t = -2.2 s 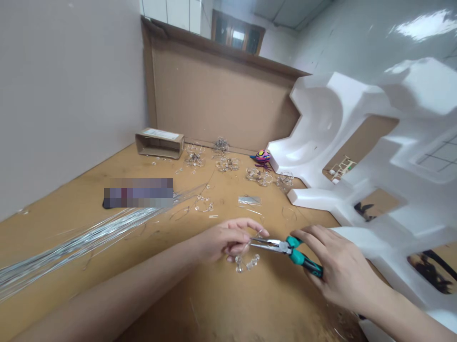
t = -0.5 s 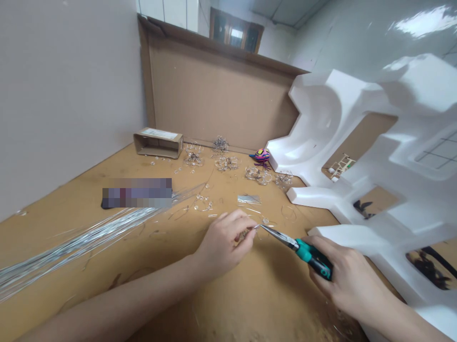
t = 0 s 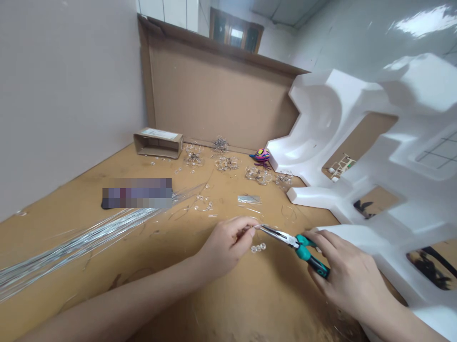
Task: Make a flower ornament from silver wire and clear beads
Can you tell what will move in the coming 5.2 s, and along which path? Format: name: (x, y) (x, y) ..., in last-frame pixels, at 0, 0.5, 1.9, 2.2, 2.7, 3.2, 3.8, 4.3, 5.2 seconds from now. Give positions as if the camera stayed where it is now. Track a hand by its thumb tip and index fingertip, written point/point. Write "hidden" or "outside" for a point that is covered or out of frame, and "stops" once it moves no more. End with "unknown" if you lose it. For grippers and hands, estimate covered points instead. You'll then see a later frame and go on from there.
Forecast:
green-handled needle-nose pliers: (297, 243) (299, 246) (297, 247) (295, 245) (294, 246) (296, 247) (299, 247) (297, 247) (251, 242)
silver wire ring with clear beads: (255, 238) (255, 240) (256, 248) (258, 248) (259, 248) (259, 247) (260, 248) (254, 241) (249, 234)
left hand: (253, 231)/(260, 232) (250, 231)/(259, 229) (253, 234)/(260, 238) (252, 233)/(258, 237) (253, 231)/(259, 237) (253, 231)/(260, 238) (253, 232)/(260, 238) (249, 227)/(256, 230) (236, 203)/(251, 219)
right hand: (316, 259)/(305, 237) (320, 264)/(307, 238) (311, 256)/(306, 236) (322, 255)/(308, 237) (310, 254)/(305, 237) (311, 257)/(307, 237) (318, 256)/(311, 239) (315, 261)/(307, 236) (250, 252)/(256, 239)

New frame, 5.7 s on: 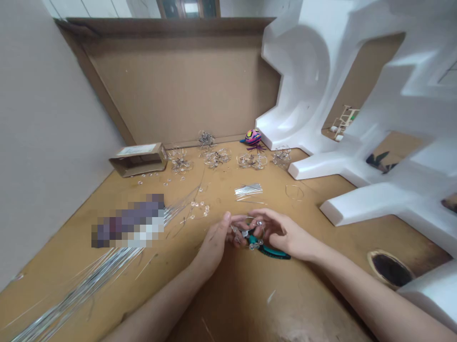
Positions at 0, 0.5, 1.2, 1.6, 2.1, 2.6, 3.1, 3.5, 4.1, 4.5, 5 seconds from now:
silver wire ring with clear beads: (249, 232) (268, 208) (271, 221) (270, 225) (274, 228) (282, 234) (292, 241) (295, 243) (301, 246) (305, 245) (319, 248)
short silver wire piece: hidden hidden hidden hidden hidden hidden hidden (252, 190) (269, 204) stops
left hand: (230, 213)/(249, 219) (238, 224)/(240, 213) (241, 223)/(243, 230) (237, 222)/(235, 238) (243, 225)/(240, 241) (235, 213)/(235, 217) (251, 192)/(250, 195) (250, 190)/(249, 192) (262, 209)/(262, 212) (273, 206)/(269, 213) (273, 204)/(265, 203)
right hand: (264, 236)/(249, 215) (266, 207)/(261, 210) (265, 213)/(260, 225) (265, 223)/(260, 219) (263, 215)/(260, 228) (261, 220)/(261, 231) (272, 210)/(264, 215) (274, 208)/(266, 210) (279, 209)/(274, 216) (275, 208)/(271, 213) (274, 209)/(272, 213)

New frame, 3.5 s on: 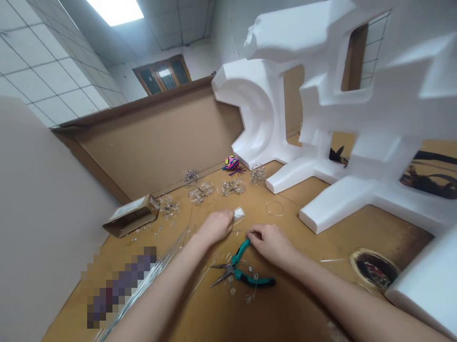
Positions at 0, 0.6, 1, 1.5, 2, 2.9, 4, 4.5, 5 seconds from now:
green-handled needle-nose pliers: (239, 271) (239, 271) (239, 271) (239, 271) (239, 271) (239, 271) (251, 238) (248, 219) (245, 224)
silver wire ring with clear beads: (243, 279) (242, 283) (240, 284) (231, 290) (207, 309) outside outside stops
short silver wire piece: (234, 219) (247, 232) (244, 234) (239, 234) (240, 236) (222, 233) (193, 236) (200, 238) (202, 239)
left hand: (231, 220)/(232, 222) (240, 239)/(242, 242) (244, 235)/(244, 242) (239, 235)/(237, 234) (240, 234)/(238, 238) (223, 236)/(225, 237) (192, 228)/(192, 232) (197, 231)/(197, 235) (199, 231)/(197, 235)
right hand: (252, 234)/(246, 238) (254, 234)/(254, 243) (249, 236)/(248, 241) (242, 240)/(246, 242) (243, 241)/(246, 242) (233, 277)/(236, 276) (268, 239)/(252, 226) (261, 208)/(249, 200) (259, 211)/(247, 203)

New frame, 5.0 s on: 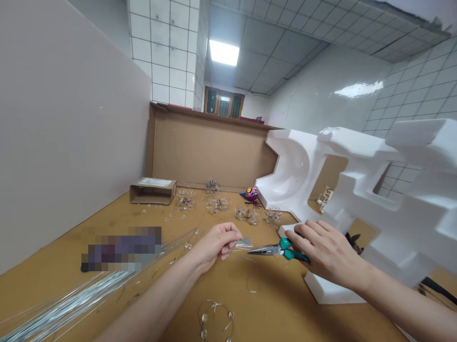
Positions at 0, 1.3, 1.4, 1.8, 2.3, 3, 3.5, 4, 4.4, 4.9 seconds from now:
green-handled needle-nose pliers: (282, 250) (300, 235) (299, 240) (284, 248) (282, 247) (282, 250) (281, 250) (284, 254) (278, 290) (276, 290)
left hand: (244, 236)/(239, 238) (247, 239)/(239, 248) (246, 235)/(239, 243) (247, 234)/(240, 242) (249, 234)/(241, 242) (250, 237)/(242, 244) (251, 238)/(241, 245) (249, 238)/(243, 248) (243, 232)/(239, 240) (249, 237)/(243, 246)
right hand: (296, 245)/(287, 235) (316, 246)/(298, 231) (314, 246)/(298, 229) (302, 243)/(290, 233) (301, 241)/(287, 231) (301, 243)/(286, 233) (295, 249)/(287, 239) (302, 266)/(290, 253) (286, 303)/(286, 291) (283, 303)/(281, 289)

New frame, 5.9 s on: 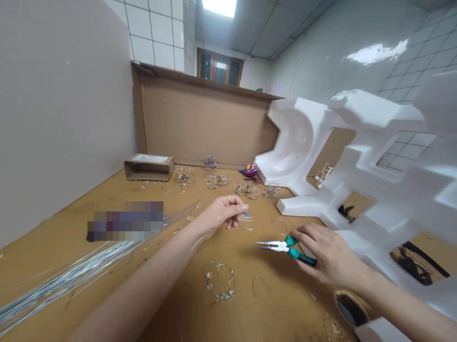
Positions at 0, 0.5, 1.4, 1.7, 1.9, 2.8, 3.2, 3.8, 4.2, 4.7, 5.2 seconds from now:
green-handled needle-nose pliers: (288, 247) (287, 227) (286, 231) (286, 230) (287, 231) (279, 247) (268, 253) (276, 247) stops
short silver wire piece: (247, 211) (250, 217) (251, 218) (250, 217) (251, 219) (248, 212) (251, 219) (250, 232) (248, 232) (251, 238) (245, 243)
left hand: (249, 206)/(242, 213) (254, 211)/(247, 218) (256, 210)/(249, 218) (255, 209)/(249, 217) (256, 209)/(249, 217) (250, 209)/(245, 216) (253, 225)/(250, 227) (246, 238)/(246, 244) (245, 233)/(245, 237) (232, 281)/(232, 273) (229, 274)/(231, 272)
right hand: (297, 254)/(290, 237) (297, 235)/(291, 216) (297, 240)/(286, 223) (298, 241)/(287, 225) (297, 242)/(288, 231) (284, 257)/(284, 252) (270, 262)/(270, 250) (266, 226)/(262, 238) (252, 232)/(249, 240) (253, 238)/(250, 243) (249, 244)/(244, 248)

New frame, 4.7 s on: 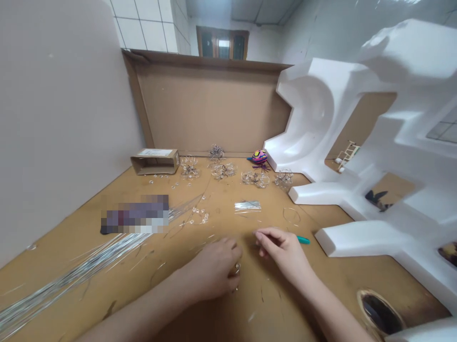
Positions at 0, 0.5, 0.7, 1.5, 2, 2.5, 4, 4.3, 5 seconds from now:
silver wire ring with clear beads: (233, 274) (231, 276) (229, 275) (234, 258) (234, 261) (231, 264) (242, 247) (245, 260) (244, 262)
short silver wire piece: (255, 233) (249, 237) (252, 235) (253, 234) (243, 243) (246, 244) (244, 234) (243, 240) (243, 241)
left hand: (236, 277)/(237, 268) (233, 268)/(236, 266) (234, 259)/(236, 265) (234, 233)/(234, 242) (236, 236)/(236, 244) (245, 246)/(247, 242) (228, 219)/(230, 226) (239, 235)/(242, 241) (239, 243)/(242, 251)
right hand: (258, 233)/(254, 238) (253, 238)/(248, 242) (254, 236)/(251, 241) (255, 235)/(252, 238) (250, 246)/(246, 250) (246, 247)/(246, 251) (252, 235)/(246, 243) (248, 243)/(244, 255) (250, 249)/(238, 245)

